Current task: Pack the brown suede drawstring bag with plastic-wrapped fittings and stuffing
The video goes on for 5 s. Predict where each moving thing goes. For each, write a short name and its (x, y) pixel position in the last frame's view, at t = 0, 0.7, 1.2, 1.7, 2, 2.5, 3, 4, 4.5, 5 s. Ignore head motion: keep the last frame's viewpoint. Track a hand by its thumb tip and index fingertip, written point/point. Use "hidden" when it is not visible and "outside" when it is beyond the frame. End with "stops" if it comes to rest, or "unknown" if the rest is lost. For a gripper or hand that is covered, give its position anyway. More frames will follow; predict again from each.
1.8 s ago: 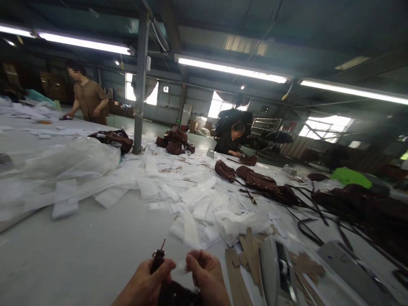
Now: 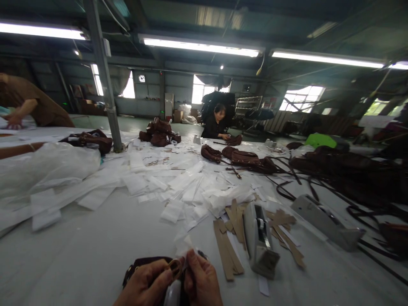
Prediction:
brown suede drawstring bag: (167, 289) (166, 292) (167, 289) (167, 286) (163, 283) (161, 283) (165, 275) (161, 245) (162, 253) (163, 262)
translucent plastic sleeve: (183, 249) (179, 251) (178, 245) (177, 240) (173, 235) (169, 241) (173, 223) (180, 217) (175, 211) (170, 205)
right hand: (191, 249)/(183, 265) (184, 258)/(173, 278) unknown

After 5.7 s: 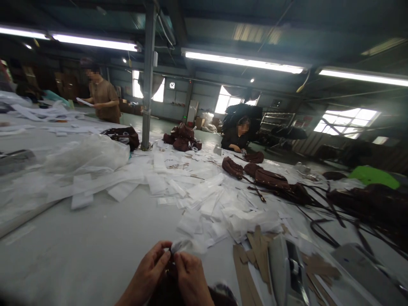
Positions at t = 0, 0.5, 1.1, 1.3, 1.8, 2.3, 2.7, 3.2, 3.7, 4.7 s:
brown suede drawstring bag: (170, 293) (172, 300) (173, 301) (173, 302) (175, 303) (178, 302) (180, 301) (180, 301) (180, 303) (179, 305)
translucent plastic sleeve: (187, 247) (191, 239) (183, 246) (182, 247) (185, 247) (202, 229) (203, 238) (201, 238) (202, 241) (202, 241)
left hand: (171, 249)/(171, 244) (175, 257)/(174, 249) (176, 251)/(175, 241) (178, 253)/(176, 243) (176, 244)/(175, 250) (184, 254)/(180, 262) (179, 247)/(177, 267) (186, 254)/(184, 253) (179, 250)/(178, 246) (182, 251)/(180, 253)
right hand: (175, 250)/(176, 273) (187, 245)/(181, 256) (183, 247)/(176, 262) (182, 247)/(176, 262) (183, 247)/(177, 262) (191, 246)/(185, 250) (197, 244)/(193, 254) (195, 242)/(188, 250) (197, 245)/(189, 258) (194, 248)/(186, 261)

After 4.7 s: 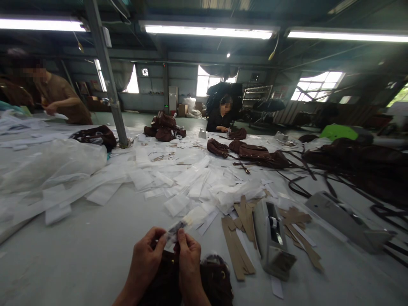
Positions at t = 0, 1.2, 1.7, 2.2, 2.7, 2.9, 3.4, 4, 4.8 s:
brown suede drawstring bag: (170, 282) (165, 282) (159, 284) (163, 280) (163, 281) (155, 283) (152, 289) stops
translucent plastic sleeve: (187, 221) (181, 226) (172, 232) (180, 224) (175, 207) (170, 212) (163, 224) (160, 225) (157, 226)
left hand: (167, 234)/(167, 237) (163, 240)/(159, 254) (157, 236)/(158, 239) (156, 247)/(161, 238) (158, 234)/(159, 250) (150, 232)/(157, 248) (150, 250)/(155, 256) (138, 244)/(145, 238) (140, 244)/(141, 252)
right hand: (180, 228)/(174, 242) (171, 234)/(170, 250) (165, 235)/(165, 250) (171, 228)/(172, 236) (160, 218)/(163, 224) (153, 229)/(155, 232) (151, 240)/(152, 252) (148, 244)/(149, 258) (151, 238)/(151, 249)

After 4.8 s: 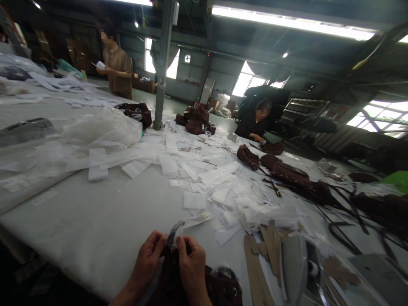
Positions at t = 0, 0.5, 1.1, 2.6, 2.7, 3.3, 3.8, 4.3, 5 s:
brown suede drawstring bag: (175, 291) (180, 289) (186, 285) outside outside outside outside outside outside
translucent plastic sleeve: (185, 224) (189, 229) (193, 232) (214, 270) (215, 270) (232, 268) (214, 259) (211, 262) (213, 255)
left hand: (167, 236)/(166, 244) (165, 259)/(172, 251) (170, 263)/(173, 254) (192, 260)/(180, 271) (194, 260)/(183, 269) (232, 268)/(219, 274) (188, 234)/(197, 242) (193, 258)/(193, 261) (199, 258)/(203, 249)
right hand: (179, 235)/(176, 245) (175, 238)/(176, 251) (185, 232)/(179, 237) (255, 264)/(248, 261) (256, 262)/(248, 260) (258, 263)/(248, 236) (261, 251)/(256, 234) (257, 254)/(248, 250) (254, 237)/(246, 232)

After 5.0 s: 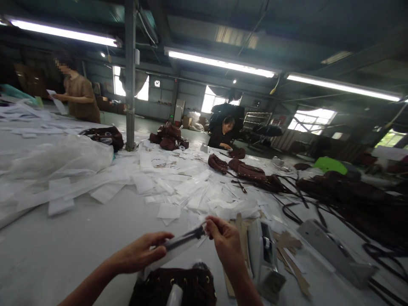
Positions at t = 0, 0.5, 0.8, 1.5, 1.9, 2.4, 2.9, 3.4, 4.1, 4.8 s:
brown suede drawstring bag: (175, 288) (177, 288) (174, 287) (169, 300) (164, 303) (164, 299) (168, 296) (164, 296) (170, 295) outside
translucent plastic sleeve: (178, 244) (187, 244) (179, 254) (175, 245) (175, 238) (172, 231) (171, 239) (169, 243) (172, 250) (178, 266)
left hand: (168, 250)/(173, 245) (185, 247)/(177, 254) (176, 251)/(166, 261) (174, 250)/(172, 256) (177, 244)/(169, 261) (175, 232)/(168, 247) (173, 233)/(168, 245) (173, 238)/(175, 240) (176, 251)/(182, 251) (181, 273)/(182, 276)
right hand: (206, 219)/(204, 219) (197, 222)/(192, 220) (183, 229)/(188, 249) (181, 220)/(186, 240) (191, 212)/(187, 223) (187, 217)/(176, 217) (173, 235)/(169, 244) (175, 235)/(173, 236) (175, 253)/(180, 244) (176, 271)/(182, 258)

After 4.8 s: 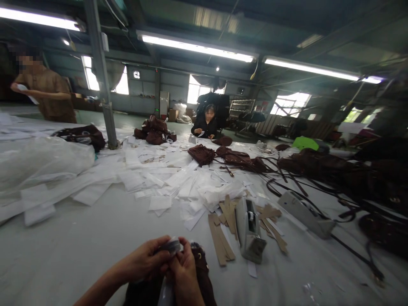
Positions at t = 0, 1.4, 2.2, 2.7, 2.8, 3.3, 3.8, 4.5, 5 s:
brown suede drawstring bag: (163, 287) outside (171, 294) (169, 285) (169, 285) (174, 285) (174, 287) (177, 284) (179, 285)
translucent plastic sleeve: (171, 247) (172, 267) (175, 250) (173, 238) (173, 239) (170, 243) (169, 240) (178, 243) (180, 244)
left hand: (173, 251)/(175, 254) (177, 283)/(180, 273) (177, 250)/(178, 255) (175, 235)/(173, 245) (175, 237)/(173, 244) (173, 237)/(177, 250) (169, 234)/(165, 256) (183, 250)/(183, 252) (183, 249)/(187, 245)
right hand: (169, 250)/(176, 239) (179, 273)/(174, 266) (181, 257)/(177, 241) (180, 250)/(176, 236) (178, 250)/(175, 236) (181, 247)/(174, 245) (175, 250)/(172, 240) (184, 241)/(177, 244) (185, 239)/(179, 244)

